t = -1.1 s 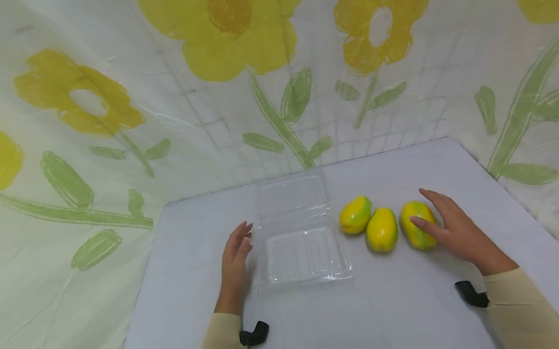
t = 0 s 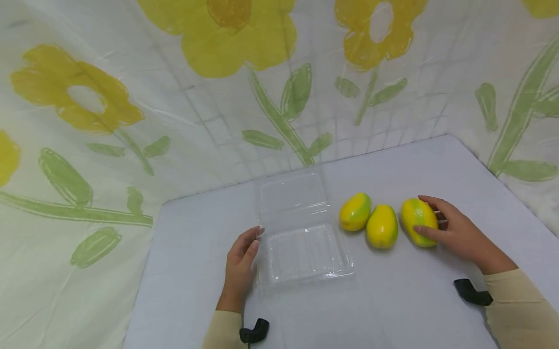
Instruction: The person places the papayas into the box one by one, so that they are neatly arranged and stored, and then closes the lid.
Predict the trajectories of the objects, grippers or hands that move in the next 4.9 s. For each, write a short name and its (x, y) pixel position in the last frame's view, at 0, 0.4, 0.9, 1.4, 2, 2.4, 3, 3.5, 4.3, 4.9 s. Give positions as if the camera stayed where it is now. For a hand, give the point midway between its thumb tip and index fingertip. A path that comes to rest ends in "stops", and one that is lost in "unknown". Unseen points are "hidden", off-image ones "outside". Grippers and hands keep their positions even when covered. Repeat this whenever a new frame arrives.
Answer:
yellow-green papaya: (419, 223) (421, 221) (421, 216) (417, 216) (410, 208) (395, 208) (364, 216) (343, 221) (307, 223) (294, 226)
right hand: (413, 212) (414, 212) (415, 208) (410, 210) (404, 205) (388, 206) (357, 216) (337, 221) (299, 224) (285, 226)

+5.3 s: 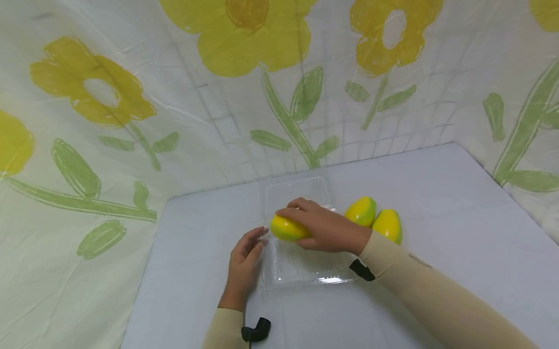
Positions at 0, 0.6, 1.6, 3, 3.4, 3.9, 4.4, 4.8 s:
yellow-green papaya: (293, 227) (285, 232) (285, 241) stops
right hand: (284, 228) (277, 232) (275, 242) (284, 231) (290, 223) (307, 212) (327, 205) (343, 203)

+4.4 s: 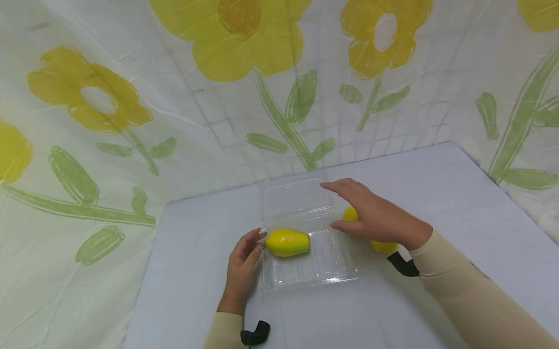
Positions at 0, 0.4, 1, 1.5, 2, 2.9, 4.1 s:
yellow-green papaya: (383, 242) (383, 242) (383, 242) (383, 242) (383, 242) (391, 230) (401, 225)
right hand: (323, 206) (339, 204) (358, 204) (369, 213) (373, 222) (376, 227) (385, 222)

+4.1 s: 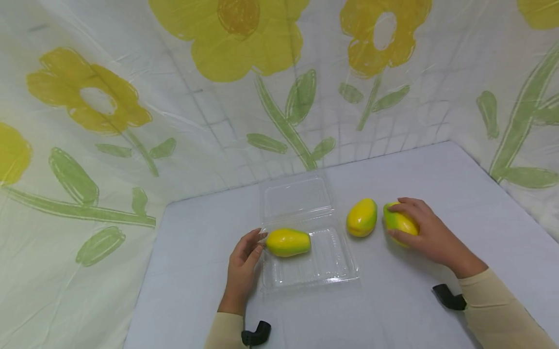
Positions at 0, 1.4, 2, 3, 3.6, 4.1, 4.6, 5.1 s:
yellow-green papaya: (401, 224) (392, 214) (372, 220) (337, 234) (319, 245) (303, 254) (291, 259) (287, 263)
right hand: (385, 222) (386, 213) (364, 220) (333, 237) (314, 248) (299, 255) (287, 260) (282, 264)

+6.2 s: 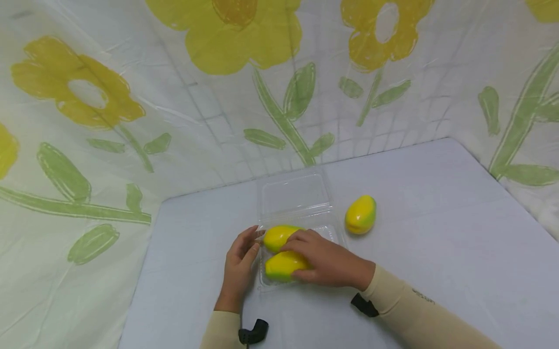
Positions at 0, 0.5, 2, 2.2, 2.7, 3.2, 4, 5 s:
right hand: (283, 263) (290, 252) (337, 212) (344, 207) (354, 202) (354, 210) unknown

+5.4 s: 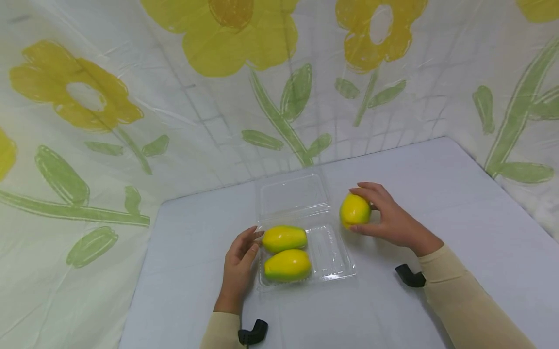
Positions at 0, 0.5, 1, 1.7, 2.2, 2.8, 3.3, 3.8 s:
yellow-green papaya: (355, 211) (349, 214) (335, 224) (326, 238) (325, 246) stops
right hand: (347, 210) (339, 216) (327, 229) (318, 245) (315, 254) (318, 247) (332, 216) (339, 205)

